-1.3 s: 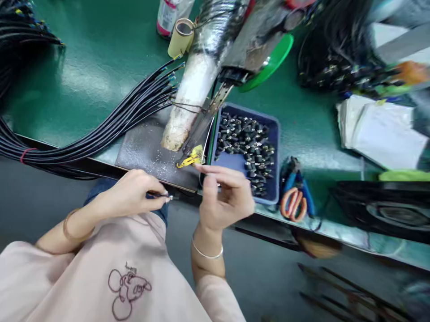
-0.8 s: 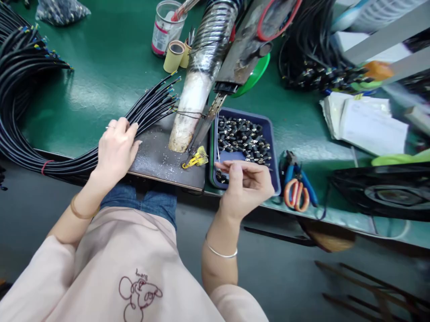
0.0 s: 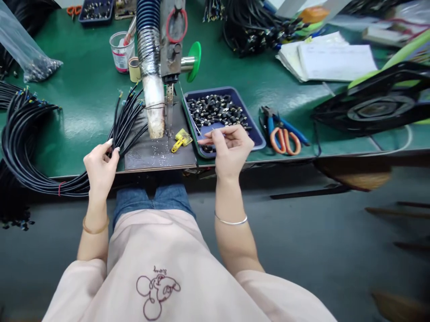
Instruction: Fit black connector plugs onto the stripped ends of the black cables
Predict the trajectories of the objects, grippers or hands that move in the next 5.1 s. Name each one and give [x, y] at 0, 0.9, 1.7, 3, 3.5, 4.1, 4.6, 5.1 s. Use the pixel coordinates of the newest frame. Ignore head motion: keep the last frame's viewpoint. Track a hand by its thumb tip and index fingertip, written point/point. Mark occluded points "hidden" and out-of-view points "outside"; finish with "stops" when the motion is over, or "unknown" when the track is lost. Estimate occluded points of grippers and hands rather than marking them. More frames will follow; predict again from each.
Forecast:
black cable with stripped end: [84, 190] [78, 192] [84, 202] [90, 200] [95, 194] [92, 188] [97, 188] [98, 189]
silver solder wire: [191, 116] [191, 117] [191, 113] [191, 123] [201, 119] [184, 117] stops
left hand: [116, 149]/[115, 143] [121, 163]/[115, 163] [164, 166]/[158, 170] [173, 165]/[169, 170] [191, 191]/[186, 202] [172, 163]/[171, 175] [178, 165]/[175, 177] [183, 165]/[174, 173]
right hand: [214, 129]/[213, 136] [210, 127]/[211, 136] [206, 126]/[207, 135] [178, 163]/[178, 172] [219, 146]/[209, 155] [173, 165]/[169, 167] [175, 165]/[173, 168] [176, 164]/[178, 170]

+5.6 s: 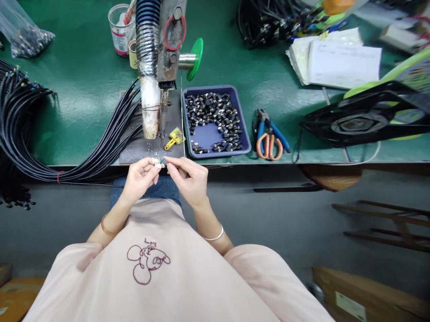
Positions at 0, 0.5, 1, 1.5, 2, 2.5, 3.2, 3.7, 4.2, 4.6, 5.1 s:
black connector plug: hidden hidden hidden hidden [201, 150] [165, 156] [167, 151] [166, 149] [166, 149] [167, 154] [163, 157]
silver solder wire: [182, 123] [185, 125] [195, 121] [196, 100] [192, 110] [177, 119] [181, 114] [180, 110] [181, 109] [177, 113] [177, 116]
left hand: [166, 164]/[160, 168] [166, 165]/[160, 169] [176, 179]/[174, 180] [149, 170]/[151, 174] [155, 162]/[150, 164] [165, 161]/[161, 164] [166, 157]/[165, 157] [167, 151]/[164, 155] [166, 153]/[163, 156] [170, 159]/[163, 161] [164, 158]/[158, 164]
right hand: [169, 164]/[161, 160] [172, 168]/[164, 161] [203, 158]/[200, 146] [190, 133]/[192, 136] [200, 147]/[209, 152] [169, 160]/[166, 162] [167, 156]/[167, 161] [167, 154]/[167, 158] [168, 155]/[168, 161] [172, 152]/[170, 155] [167, 158]/[166, 164]

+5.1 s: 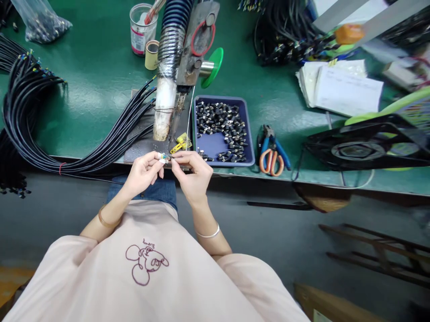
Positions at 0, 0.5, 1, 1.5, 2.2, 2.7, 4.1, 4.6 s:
silver solder wire: [189, 119] [187, 116] [190, 115] [191, 114] [188, 118] [187, 117] [198, 126] [195, 118]
left hand: [172, 160]/[164, 165] [171, 152]/[162, 160] [172, 151]/[163, 158] [172, 151]/[163, 157] [172, 158]/[164, 164] [171, 153]/[163, 160] [170, 160]/[164, 165] [170, 157]/[166, 160]
right hand: [173, 161]/[171, 166] [173, 157]/[171, 161] [174, 157]/[172, 161] [173, 156]/[170, 160] [174, 159]/[172, 162] [172, 156]/[168, 159] [203, 161]/[205, 156] [174, 158]/[172, 164]

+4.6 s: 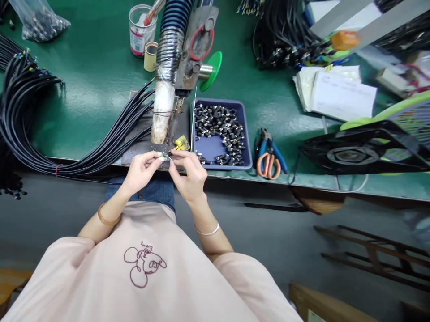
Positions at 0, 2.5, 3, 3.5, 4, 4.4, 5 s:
black cable with stripped end: [90, 179] [94, 185] [94, 186] [91, 185] [83, 193] [87, 188] [85, 188]
black connector plug: [169, 156] [158, 194] [159, 193] [176, 188] [166, 171] [171, 178] [173, 172]
left hand: [167, 160]/[164, 162] [151, 199]/[151, 201] [153, 198]/[152, 202] [165, 193]/[169, 192] [164, 179]/[156, 181] [167, 184]/[166, 183] [167, 180]/[166, 181]

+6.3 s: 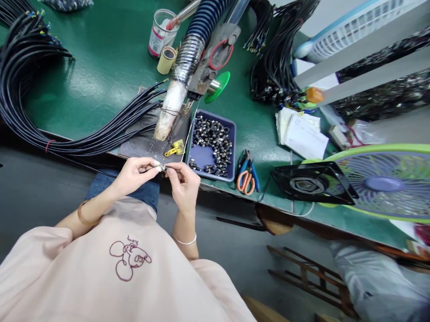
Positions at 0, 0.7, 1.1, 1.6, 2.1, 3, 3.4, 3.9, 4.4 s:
black connector plug: [166, 168] [166, 170] [165, 162] [168, 153] [169, 152] [168, 152] [168, 153] stops
silver solder wire: [189, 134] [189, 135] [191, 134] [192, 126] stops
left hand: [163, 171]/[159, 174] [159, 171]/[157, 179] [160, 164]/[154, 171] [163, 155]/[158, 161] [162, 154]/[159, 160] [162, 155]/[157, 161] [163, 154]/[157, 161] [164, 154]/[156, 161] [162, 158]/[157, 164]
right hand: [168, 167]/[163, 168] [168, 167]/[162, 169] [197, 170]/[193, 164] [169, 158]/[167, 161] [168, 155]/[166, 159] [169, 157]/[167, 160] [168, 161]/[167, 166] stops

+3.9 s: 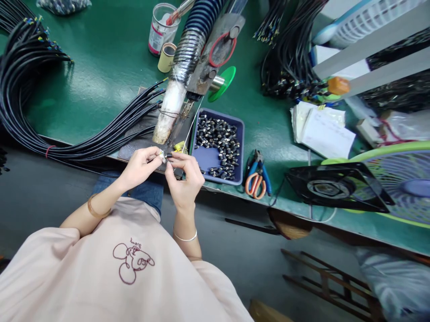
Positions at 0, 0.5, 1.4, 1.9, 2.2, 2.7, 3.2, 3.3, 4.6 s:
black connector plug: [169, 157] [167, 159] [168, 157] [169, 167] [169, 168] [165, 170] [168, 166] [168, 165] [167, 158]
silver solder wire: [193, 125] [192, 127] [193, 125] [193, 132] [191, 133] [190, 135] [195, 143] [194, 141] [196, 126]
left hand: [164, 158]/[156, 165] [162, 162]/[157, 168] [162, 160]/[159, 166] [163, 170]/[159, 177] [160, 171]/[159, 174] [161, 173]/[159, 174] [161, 171]/[157, 173] [161, 170]/[158, 172] [168, 159]/[158, 162]
right hand: [169, 163]/[168, 168] [169, 166]/[168, 170] [170, 163]/[168, 168] [170, 165]/[170, 169] [169, 168]/[168, 169] [167, 172]/[160, 165] [195, 177]/[199, 166] [192, 174]/[195, 168] [169, 165]/[169, 172]

